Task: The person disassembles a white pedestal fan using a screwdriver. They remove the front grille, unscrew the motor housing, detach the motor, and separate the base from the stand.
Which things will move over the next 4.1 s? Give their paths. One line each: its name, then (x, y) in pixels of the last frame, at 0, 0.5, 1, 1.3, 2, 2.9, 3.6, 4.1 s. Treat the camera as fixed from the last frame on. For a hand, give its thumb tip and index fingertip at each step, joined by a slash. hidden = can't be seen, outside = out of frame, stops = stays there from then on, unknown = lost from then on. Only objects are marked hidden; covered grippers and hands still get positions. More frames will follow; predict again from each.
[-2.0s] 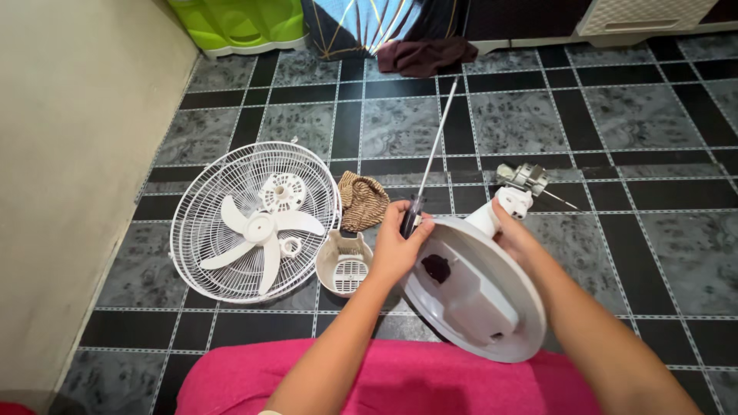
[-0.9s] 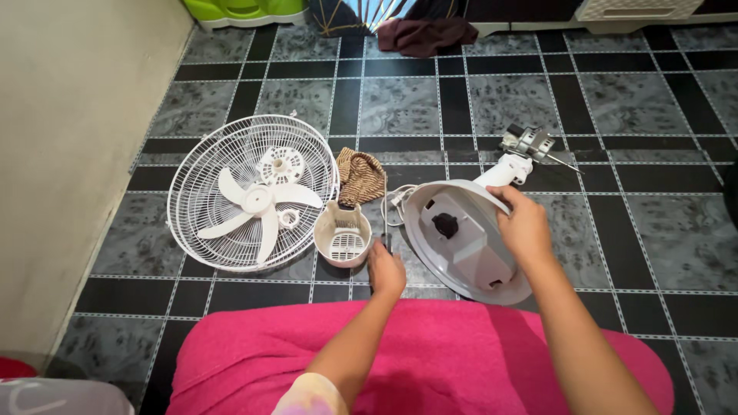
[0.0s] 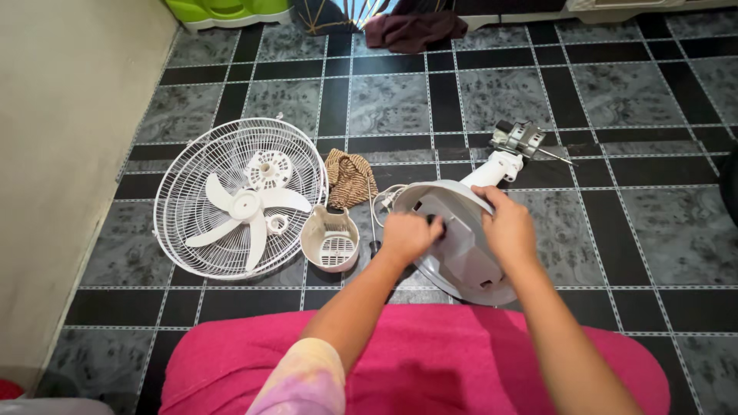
left hand: (438, 224)/(419, 231) (443, 240)/(428, 214) (421, 214)/(413, 221) (445, 236)/(434, 214) (427, 242)/(416, 226) (437, 236)/(438, 217) (421, 214)/(432, 237) (444, 244)/(431, 213)

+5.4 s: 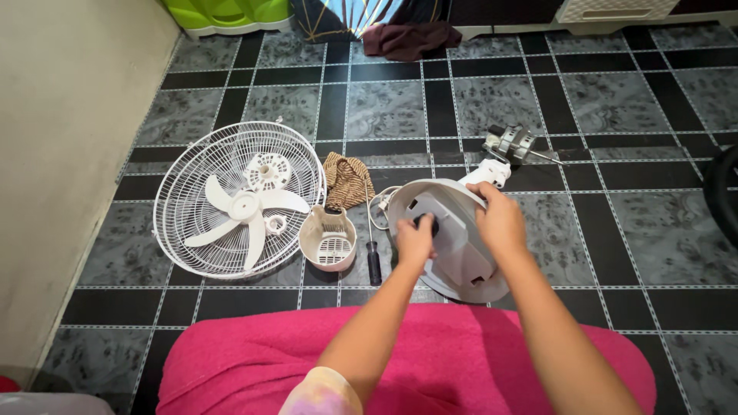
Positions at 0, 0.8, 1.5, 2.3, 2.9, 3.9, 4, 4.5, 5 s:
round grey fan base: (452, 241) (452, 240) (451, 241) (454, 243) (449, 240) (445, 217) stops
black plastic locking nut: (428, 226) (426, 223) (428, 229) (415, 238) hidden (289, 186) (296, 183) stops
left hand: (428, 212)/(421, 223) (430, 214)/(414, 219) (434, 242)/(430, 215) (402, 230)/(418, 242) (346, 246)/(353, 223) (281, 193)/(272, 175) (287, 191)/(278, 173) (292, 191)/(288, 174) (353, 191)/(345, 175)
right hand: (480, 209)/(471, 187) (479, 205)/(471, 186) (478, 207)/(471, 186) (480, 209)/(473, 188) (457, 208)/(465, 180) (297, 181)/(283, 175) (304, 178)/(291, 173) (304, 177)/(295, 171) (348, 184)/(343, 176)

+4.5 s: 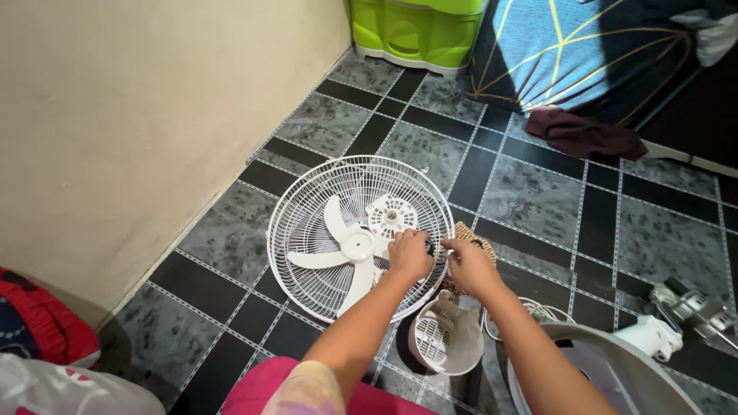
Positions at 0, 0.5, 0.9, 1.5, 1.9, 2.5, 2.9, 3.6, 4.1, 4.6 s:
round grey fan base: (600, 375) (600, 375) (609, 414) outside (601, 414) outside outside outside outside outside
left hand: (425, 258)/(427, 238) (514, 309)/(508, 283) (570, 378)/(531, 312) (581, 387)/(553, 318) (576, 378)/(540, 324) (568, 384)/(539, 323) (555, 388)/(526, 321) (562, 404)/(531, 325) (527, 385)/(557, 385) (509, 391)/(521, 378)
right hand: (452, 256)/(442, 243) (516, 302)/(512, 289) (671, 367)/(674, 346) outside/(662, 385) outside/(640, 377) outside/(635, 390) outside/(621, 395) outside outside outside

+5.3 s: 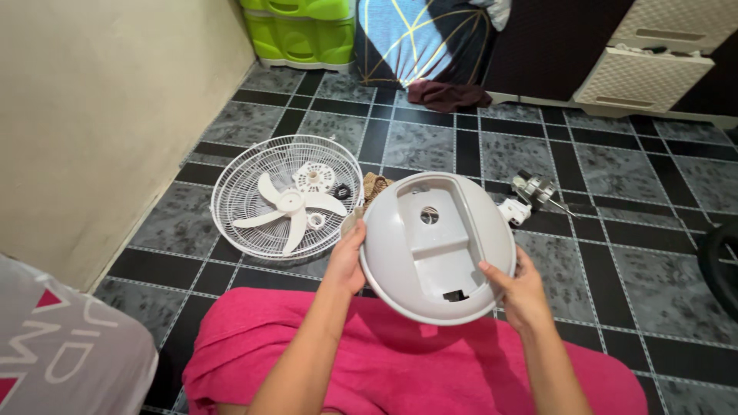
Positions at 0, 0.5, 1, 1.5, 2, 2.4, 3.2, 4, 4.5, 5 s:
round grey fan base: (437, 248) (437, 186) (429, 147) (432, 139) (427, 155) (430, 150) (431, 160) stops
white fan stand with motor: (513, 212) (513, 212) (513, 212) (513, 212) (513, 212) (513, 212) (497, 197) (510, 199) (508, 213) (497, 214)
left hand: (360, 222)/(378, 217) (396, 211)/(363, 181) (405, 162)/(368, 144) (415, 155)/(385, 130) (410, 170)/(384, 148) (430, 173)/(414, 160) (462, 222)/(445, 211) (480, 234)/(473, 213) (468, 252)/(463, 227) (452, 250)/(448, 235)
right hand: (482, 267)/(499, 242) (474, 209)/(500, 193) (455, 171)/(468, 167) (452, 168)/(467, 167) (442, 184)/(465, 183) (460, 188)/(469, 185) (472, 254)/(477, 250) (516, 246)/(502, 239) (513, 257)/(498, 246) (505, 257)/(491, 245)

